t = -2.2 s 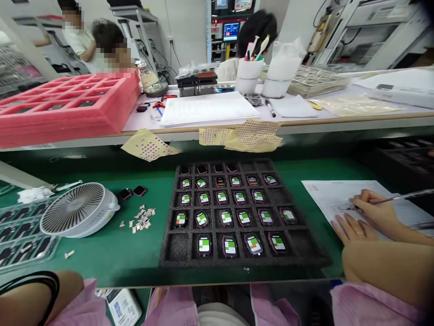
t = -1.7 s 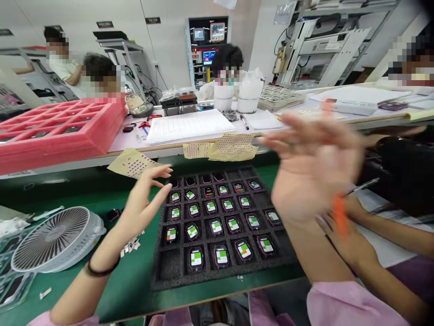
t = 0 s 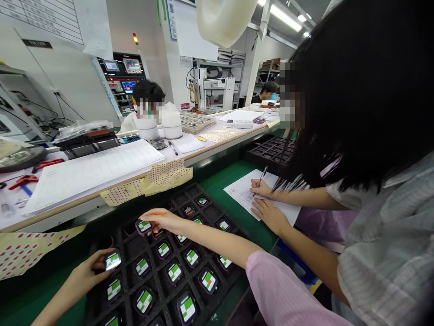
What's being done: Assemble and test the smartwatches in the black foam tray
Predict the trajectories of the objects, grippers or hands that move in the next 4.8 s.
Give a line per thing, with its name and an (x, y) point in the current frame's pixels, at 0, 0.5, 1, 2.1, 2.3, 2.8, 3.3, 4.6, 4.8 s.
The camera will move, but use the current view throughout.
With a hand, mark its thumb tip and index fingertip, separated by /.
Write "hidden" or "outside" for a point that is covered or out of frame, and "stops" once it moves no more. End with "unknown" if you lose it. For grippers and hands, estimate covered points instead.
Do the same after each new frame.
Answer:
orange pry stick: (156, 214) (181, 213) (185, 211) (185, 218) stops
purple smartwatch: hidden hidden (120, 247) (156, 238) stops
purple smartwatch: (144, 225) (167, 218) (171, 213) (171, 225) stops
right hand: (141, 222)/(138, 221) (166, 233)/(164, 214) (169, 228)/(167, 209) (173, 224)/(166, 220) (173, 226)/(166, 219) (174, 227)/(166, 219) (177, 224)/(168, 220) (170, 226)/(168, 220) (170, 226)/(168, 221)

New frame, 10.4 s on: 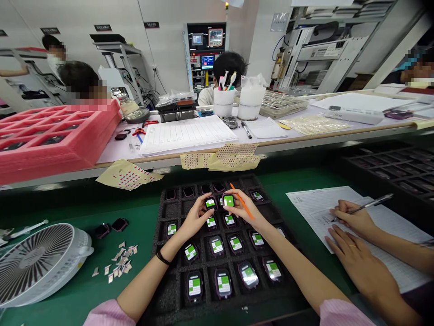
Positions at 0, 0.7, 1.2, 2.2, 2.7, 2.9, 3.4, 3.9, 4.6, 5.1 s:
orange pry stick: (242, 201) (242, 202) (242, 201) (238, 208) (240, 206) (241, 205) (243, 203) (251, 209) (253, 210) (249, 212)
purple smartwatch: (210, 203) (210, 204) (209, 204) (212, 211) (214, 213) (214, 214) (211, 213) (212, 213) stops
purple smartwatch: (229, 200) (229, 200) (229, 200) (221, 209) (221, 211) (220, 212) (218, 210) (218, 212) stops
left hand: (214, 209)/(212, 194) (216, 213)/(212, 194) (215, 213)/(211, 194) (218, 216)/(218, 201) (221, 219)/(222, 204) (221, 219)/(223, 205) (222, 220)/(218, 202) (221, 222)/(219, 204) stops
right hand: (225, 207)/(226, 195) (225, 205)/(226, 194) (226, 204)/(226, 195) (222, 211)/(211, 200) unknown

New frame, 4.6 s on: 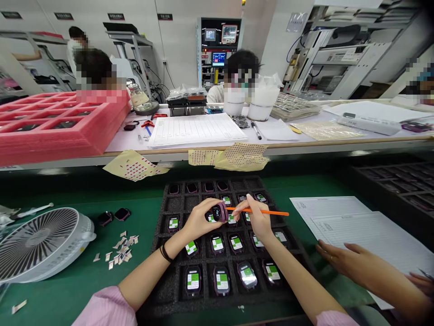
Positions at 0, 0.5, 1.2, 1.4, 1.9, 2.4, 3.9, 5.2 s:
orange pry stick: (258, 211) (255, 212) (258, 209) (241, 212) (246, 210) (249, 207) (254, 202) (255, 186)
purple smartwatch: (217, 213) (217, 213) (217, 211) (216, 212) (219, 210) (211, 198) (215, 198) (239, 184)
purple smartwatch: (223, 212) (223, 212) (223, 210) (222, 209) (225, 207) (229, 202) (233, 196) hidden
left hand: (224, 220)/(225, 203) (224, 220)/(225, 204) (225, 219)/(225, 203) (224, 219)/(225, 203) (228, 221)/(224, 200) (218, 207)/(209, 191) (216, 204)/(215, 197) (206, 199)/(206, 199)
right hand: (248, 197)/(236, 212) (245, 198)/(232, 215) (244, 197)/(237, 211) (220, 214)/(236, 214) (226, 207)/(240, 211) (230, 202)/(244, 207) (236, 198)/(250, 202) (248, 188)/(253, 189)

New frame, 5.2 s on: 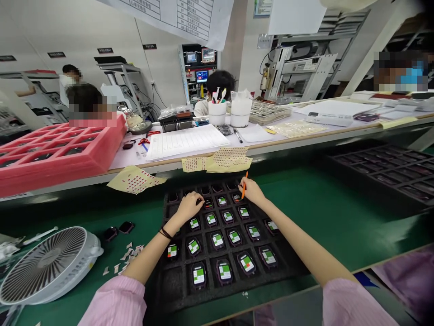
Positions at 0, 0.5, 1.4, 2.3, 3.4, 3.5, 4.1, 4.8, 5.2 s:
orange pry stick: (245, 185) (224, 195) (234, 194) stops
left hand: (203, 202)/(203, 203) (208, 210)/(207, 201) (212, 198)/(209, 193) (208, 196)/(207, 192) (209, 197)/(208, 195) (208, 196)/(208, 194) (206, 195)/(208, 194) (211, 199)/(208, 193) (210, 198)/(208, 193)
right hand: (240, 187)/(244, 187) (219, 196)/(218, 195) (222, 202)/(221, 189) (223, 198)/(222, 192) (224, 197)/(221, 194) (223, 197)/(222, 194) (226, 195)/(223, 194) (221, 202)/(221, 194) (223, 199)/(222, 194)

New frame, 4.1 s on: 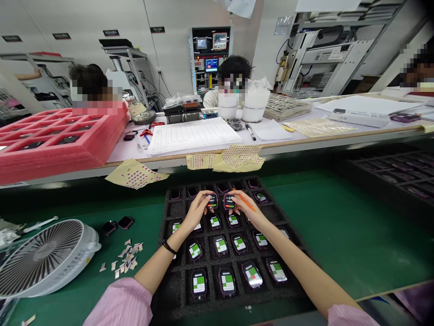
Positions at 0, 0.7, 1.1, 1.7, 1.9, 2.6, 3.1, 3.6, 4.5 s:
left hand: (211, 196)/(213, 194) (217, 201)/(213, 193) (215, 200)/(213, 193) (214, 199)/(213, 193) (218, 205)/(213, 193) (214, 198)/(215, 200) (218, 205)/(215, 193) (211, 196)/(213, 195) (213, 198)/(213, 193)
right hand: (233, 198)/(229, 196) (228, 204)/(228, 195) (230, 202)/(229, 195) (228, 205)/(228, 196) (227, 209)/(228, 196) (232, 198)/(231, 199) (227, 208)/(229, 196) (231, 199)/(228, 197) (232, 199)/(229, 194)

